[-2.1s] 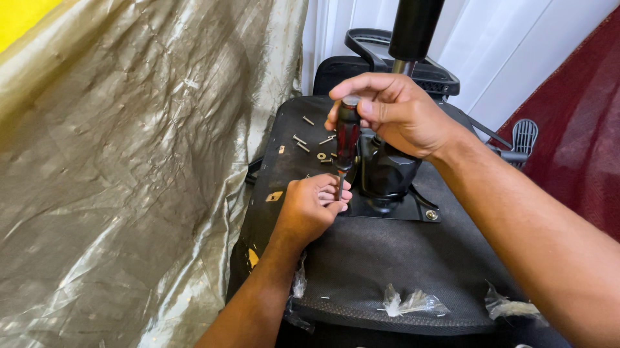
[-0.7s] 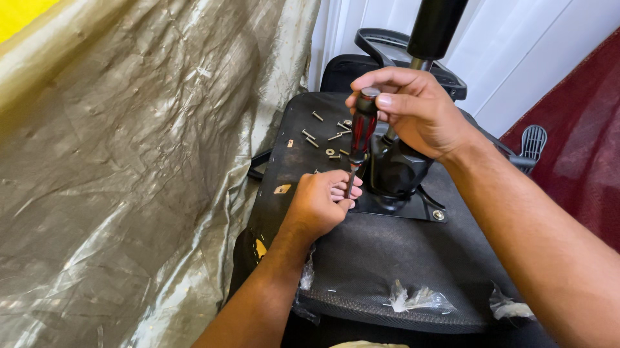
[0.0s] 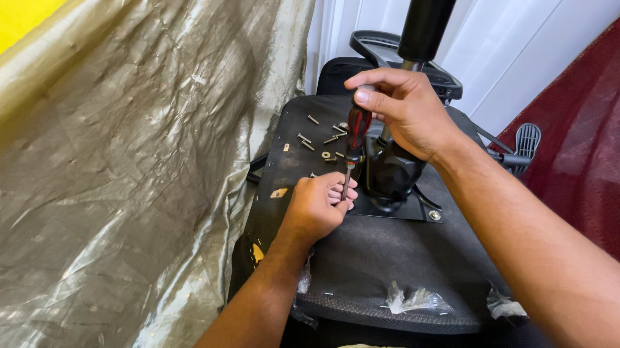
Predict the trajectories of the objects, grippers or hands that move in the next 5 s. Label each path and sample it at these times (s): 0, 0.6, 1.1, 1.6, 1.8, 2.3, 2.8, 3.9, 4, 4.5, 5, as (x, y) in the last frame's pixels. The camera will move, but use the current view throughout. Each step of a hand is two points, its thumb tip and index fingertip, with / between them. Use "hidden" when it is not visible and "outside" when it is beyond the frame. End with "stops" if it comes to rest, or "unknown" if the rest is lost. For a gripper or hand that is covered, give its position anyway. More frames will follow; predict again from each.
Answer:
right hand: (359, 97)/(349, 86) (359, 102)/(347, 88) (370, 96)/(345, 84) (369, 100)/(350, 79) (359, 105)/(347, 88) (372, 91)/(354, 87) (373, 90)/(352, 85) (365, 102)/(344, 90) (361, 113)/(344, 90) (357, 117)/(348, 94) (378, 104)/(351, 95)

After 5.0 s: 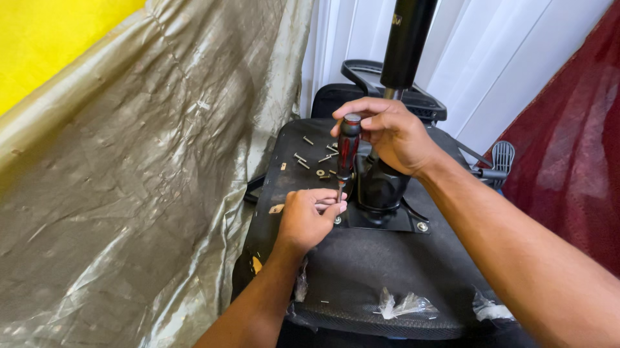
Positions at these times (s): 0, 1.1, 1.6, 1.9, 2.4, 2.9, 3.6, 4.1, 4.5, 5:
red and black screwdriver: (345, 166) (345, 160) (361, 134) (472, 165) (527, 245) (519, 247) (531, 216) (421, 112) (381, 103) (356, 95)
bunch of loose silver screws and washers: (316, 162) (316, 162) (316, 162) (316, 162) (316, 162) (316, 162) (316, 162) (325, 172) (334, 172) (325, 187)
left hand: (342, 205)/(343, 193) (352, 207)/(343, 199) (358, 192)/(347, 184) (301, 158)/(284, 145) (284, 186)/(282, 201) (283, 198)/(270, 199) (283, 179)/(258, 165) (326, 156)/(321, 142) (338, 173)/(338, 160) (326, 147)/(324, 136)
right hand: (362, 123)/(339, 115) (345, 135)/(334, 125) (381, 85)/(369, 95) (478, 96)/(471, 122) (477, 206)/(489, 219) (469, 215)/(486, 226) (472, 195)/(481, 199) (420, 77)/(413, 86) (386, 71)/(389, 71) (363, 69)/(363, 69)

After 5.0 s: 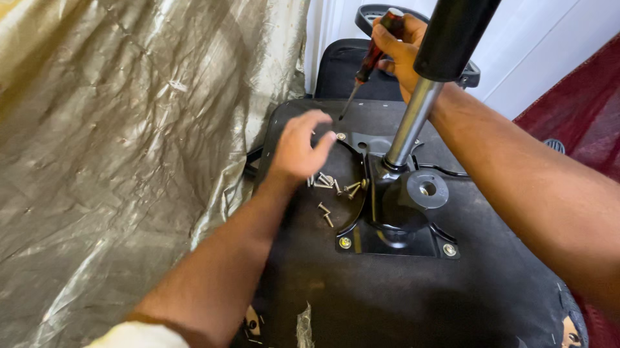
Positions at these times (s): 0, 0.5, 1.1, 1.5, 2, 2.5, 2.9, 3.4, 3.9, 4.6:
red and black screwdriver: (367, 66) (366, 81) (362, 88) (357, 90) (358, 89) (353, 93) (361, 93) stops
bunch of loose silver screws and washers: (329, 185) (346, 185) (335, 191) stops
left hand: (330, 135)/(326, 120) (348, 171)/(349, 170) (336, 141)/(349, 122) (336, 142)/(346, 126) (336, 140)/(345, 126) (336, 139)/(345, 127) (350, 130)/(350, 127) (350, 135)/(348, 128) (350, 133)/(348, 126) (342, 135)/(349, 126)
right hand: (378, 29)/(377, 28) (371, 45)/(370, 45) (364, 60)/(362, 47) (362, 68)/(356, 38) (364, 62)/(352, 41) (361, 59)/(347, 46) (364, 53)/(362, 46) (369, 60)/(361, 48) (365, 59)/(360, 46) (374, 52)/(362, 44)

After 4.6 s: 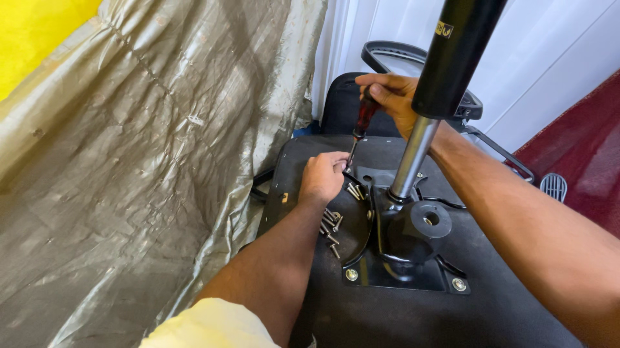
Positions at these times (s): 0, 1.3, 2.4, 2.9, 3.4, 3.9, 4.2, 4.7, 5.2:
red and black screwdriver: (361, 126) (358, 126) (350, 132) (352, 129) (351, 131) (359, 129) (351, 131) (360, 129) (350, 130)
right hand: (372, 89)/(362, 82) (363, 99)/(352, 81) (358, 114)/(353, 106) (361, 100)/(349, 93) (364, 102)/(352, 98) (359, 106)/(355, 88) (358, 107)/(342, 94) (361, 103)/(360, 90) (358, 103)/(342, 92)

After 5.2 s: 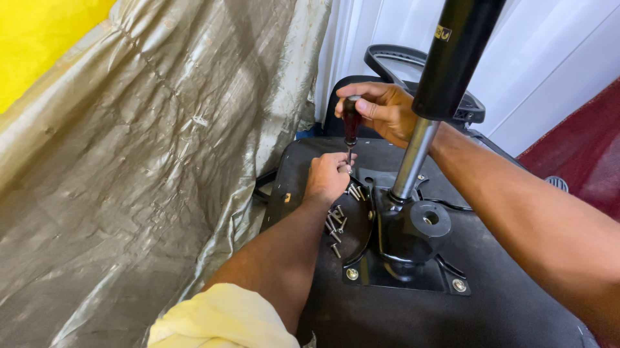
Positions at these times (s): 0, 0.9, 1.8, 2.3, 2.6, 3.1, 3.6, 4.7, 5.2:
red and black screwdriver: (351, 131) (352, 133) (358, 128) (355, 128) (355, 127) (351, 128) (360, 130) (359, 123) (362, 123)
left hand: (345, 164)/(354, 155) (343, 164)/(351, 157) (347, 159)/(350, 154) (347, 163)/(350, 162) (341, 166)/(349, 159) (339, 170)/(346, 158) (343, 172)/(345, 160) (359, 173)/(350, 157) (364, 172)/(350, 159)
right hand: (359, 104)/(343, 94) (357, 106)/(346, 104) (362, 100)/(358, 86) (368, 95)/(357, 88) (371, 90)/(359, 86) (367, 96)/(352, 87) (368, 100)/(367, 89) (359, 96)/(358, 85) (367, 101)/(366, 87)

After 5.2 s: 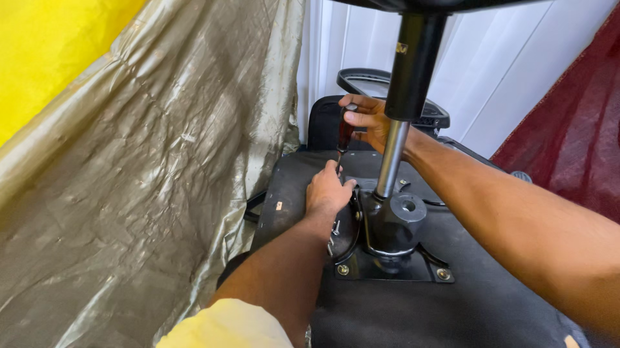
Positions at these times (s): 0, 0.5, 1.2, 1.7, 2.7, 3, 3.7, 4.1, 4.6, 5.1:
red and black screwdriver: (344, 138) (339, 138) (334, 136) (327, 137) (360, 129) (385, 131) (462, 117) (446, 126) (444, 124) (447, 130)
left hand: (352, 183)/(338, 172) (345, 181)/(334, 167) (338, 179)/(328, 168) (335, 183)/(324, 169) (359, 179)/(361, 174) (360, 167)/(370, 159) (368, 173)/(365, 167) (413, 159)/(420, 162) (425, 181)/(433, 168) (428, 177)/(432, 176)
right hand: (345, 117)/(343, 105) (340, 113)/(339, 101) (337, 112)/(335, 98) (330, 111)/(323, 96) (360, 88)/(347, 84) (384, 82)/(373, 80) (468, 63)/(459, 66) (463, 77)/(453, 77) (443, 86)/(437, 78) (450, 92)/(448, 80)

